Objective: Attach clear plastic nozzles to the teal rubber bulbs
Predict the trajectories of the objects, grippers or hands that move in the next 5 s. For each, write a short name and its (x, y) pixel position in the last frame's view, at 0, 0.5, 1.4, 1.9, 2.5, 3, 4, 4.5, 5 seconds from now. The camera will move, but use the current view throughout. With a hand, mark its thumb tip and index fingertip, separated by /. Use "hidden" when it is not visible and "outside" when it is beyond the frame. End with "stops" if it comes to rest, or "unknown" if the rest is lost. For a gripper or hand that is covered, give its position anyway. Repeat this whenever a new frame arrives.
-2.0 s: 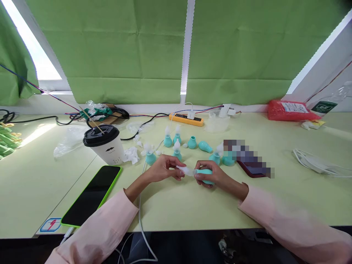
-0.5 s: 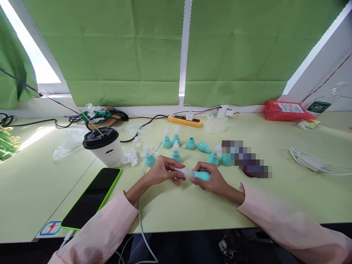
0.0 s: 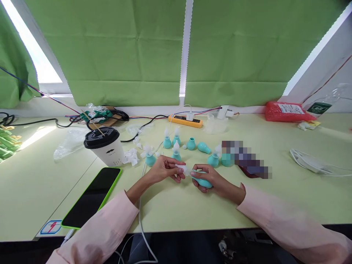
teal rubber bulb: (203, 180) (203, 169) (193, 168) (193, 166) (194, 163) stops
clear plastic nozzle: (184, 170) (188, 160) (196, 154) (196, 154) (198, 151) stops
clear plastic connector: hidden hidden hidden (140, 133) hidden hidden hidden (178, 172) (177, 172)
left hand: (184, 170)/(187, 165) (147, 135)/(151, 131) (147, 146)/(151, 139) (148, 133)/(145, 129) (165, 164)/(168, 164) (163, 161)/(167, 160) (159, 164)/(168, 166) (190, 179)/(188, 177) (182, 166)/(183, 167)
right hand: (192, 172)/(194, 175) (195, 166)/(193, 163) (195, 163)/(199, 153) (196, 163)/(198, 151) (194, 163)/(200, 147) (194, 165)/(200, 147) (194, 168)/(202, 149) (190, 187)/(186, 178) (193, 175)/(189, 172)

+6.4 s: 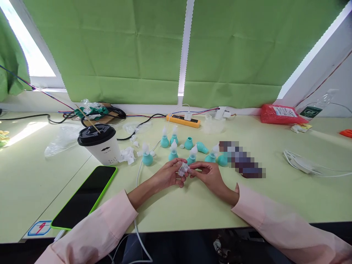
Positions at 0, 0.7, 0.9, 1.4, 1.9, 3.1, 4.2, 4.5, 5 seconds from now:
teal rubber bulb: (202, 147) (202, 147) (202, 147) (202, 147) (202, 147) (202, 147) (202, 172) (202, 173) (202, 177)
clear plastic connector: (183, 169) (185, 172) (184, 172) (184, 173) (184, 174) (183, 172) (175, 157) (181, 169) (184, 174)
left hand: (185, 163)/(187, 163) (188, 166)/(186, 166) (187, 166)/(185, 166) (187, 166)/(187, 165) (188, 168)/(194, 168) (186, 167)/(192, 165) (181, 165)/(178, 157) (187, 173)/(183, 167) (187, 179)/(188, 178)
right hand: (189, 171)/(189, 168) (191, 171)/(188, 169) (190, 172)/(188, 170) (191, 175)/(185, 170) (190, 173)/(187, 172) (199, 146)/(199, 140) (206, 185)/(201, 169) (202, 182)/(201, 170) (194, 179)/(194, 171)

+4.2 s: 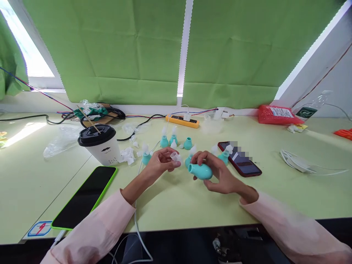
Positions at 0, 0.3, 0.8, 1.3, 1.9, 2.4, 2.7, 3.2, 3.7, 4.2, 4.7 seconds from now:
teal rubber bulb: (201, 172) (202, 172) (201, 176) (198, 176) (197, 176) (198, 175) (200, 174) (199, 177) stops
clear plastic connector: (175, 157) (181, 168) (184, 173) (185, 173) (187, 178) (188, 178) (187, 171) (188, 176) (188, 175) stops
left hand: (181, 165)/(178, 157) (187, 172)/(183, 167) (187, 178)/(187, 178) (187, 178)/(189, 176) (188, 181)/(195, 180) (187, 180)/(195, 180) (187, 177)/(192, 165) (190, 176)/(190, 175) (173, 159)/(175, 155) (134, 150)/(142, 143) (154, 148)/(155, 139)
right hand: (206, 184)/(200, 168) (201, 181)/(200, 170) (194, 179)/(194, 170) (191, 178)/(190, 172) (190, 186)/(189, 179) (189, 185)/(189, 179) (188, 179)/(189, 175) (186, 183)/(187, 175) (184, 185)/(189, 182) stops

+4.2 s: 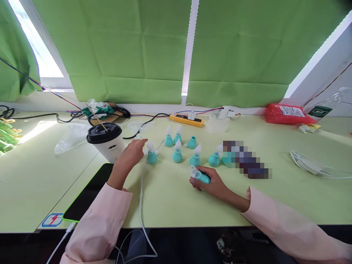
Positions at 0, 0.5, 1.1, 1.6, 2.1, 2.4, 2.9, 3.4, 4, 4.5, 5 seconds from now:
clear plastic connector: (195, 172) (196, 173) (196, 173) (196, 173) (195, 173) (195, 174) (194, 176) (194, 176) (194, 176) (193, 180) (195, 178)
teal rubber bulb with nozzle: (152, 158) (154, 157) (165, 154) stops
clear plastic nozzle: hidden hidden hidden hidden hidden hidden (186, 169) (187, 172) stops
left hand: (139, 148)/(147, 141) (159, 146)/(160, 137) (165, 147)/(162, 129) (155, 152)/(158, 152) (156, 154)/(157, 154) (162, 166)/(163, 167) (184, 173)/(188, 165) (185, 175)/(189, 168) (187, 174)/(189, 168) (185, 179)/(189, 174) (187, 179)/(190, 172)
right hand: (191, 181)/(195, 182) (191, 182)/(195, 183) (191, 182)/(195, 183) (191, 183)/(196, 182) (191, 183)/(196, 182) (190, 182)/(195, 183) (190, 181)/(195, 183) (191, 182)/(193, 182) (190, 182)/(195, 184) (190, 187)/(194, 189) (192, 186)/(188, 179)

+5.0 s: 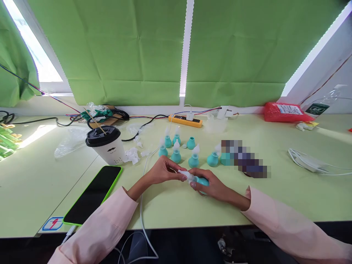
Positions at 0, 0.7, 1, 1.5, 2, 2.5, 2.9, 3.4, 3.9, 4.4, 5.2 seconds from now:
teal rubber bulb: (202, 183) (217, 140) (210, 136) (207, 149) stops
clear plastic connector: (194, 178) (218, 124) (212, 126) (210, 141) stops
clear plastic nozzle: (186, 175) (220, 112) (212, 119) (211, 136) stops
clear plastic connector: hidden hidden hidden hidden hidden hidden (180, 179) (186, 170) (190, 166) (189, 168) (188, 171)
left hand: (186, 180)/(189, 172) (151, 146)/(155, 142) (152, 150)/(157, 150) (158, 156)/(159, 154) (149, 150)/(149, 151) (166, 152)/(167, 152) (188, 173)/(188, 172) (184, 163)/(187, 163) (188, 169)/(190, 168) stops
right hand: (190, 186)/(187, 180) (214, 128)/(211, 125) (209, 129)/(210, 127) (210, 144)/(209, 140) (212, 135)/(213, 128) (201, 171)/(200, 165) (185, 178)/(182, 169) (185, 178)/(183, 165) (189, 172)/(187, 160) (188, 175)/(185, 163) (186, 178)/(185, 165)

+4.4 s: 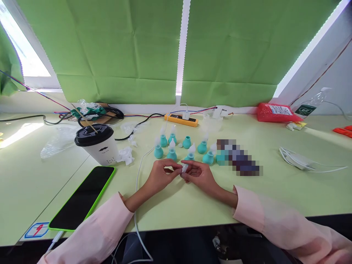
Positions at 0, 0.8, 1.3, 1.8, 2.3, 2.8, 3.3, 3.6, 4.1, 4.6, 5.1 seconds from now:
clear plastic connector: (184, 168) (184, 170) (184, 171) (184, 172) (184, 173) (184, 173) (185, 174) (184, 175) (179, 168) (175, 170) (175, 169)
left hand: (183, 170)/(184, 168) (183, 170)/(183, 169) (183, 171)/(184, 169) (183, 171)/(184, 168) (184, 173)/(183, 171) (184, 172)/(183, 170) (186, 172)/(186, 181) (186, 175)/(183, 180) (182, 168)/(180, 171) (177, 165)/(183, 165) (176, 162)/(182, 164)
right hand: (183, 175)/(180, 162) (181, 178)/(180, 165) (182, 178)/(180, 166) (181, 181)/(180, 166) (181, 180)/(180, 167) (181, 181)/(179, 168) (182, 184)/(181, 169) (181, 185)/(181, 171) (192, 157)/(188, 147) (183, 142)/(181, 136) (182, 147)/(179, 143)

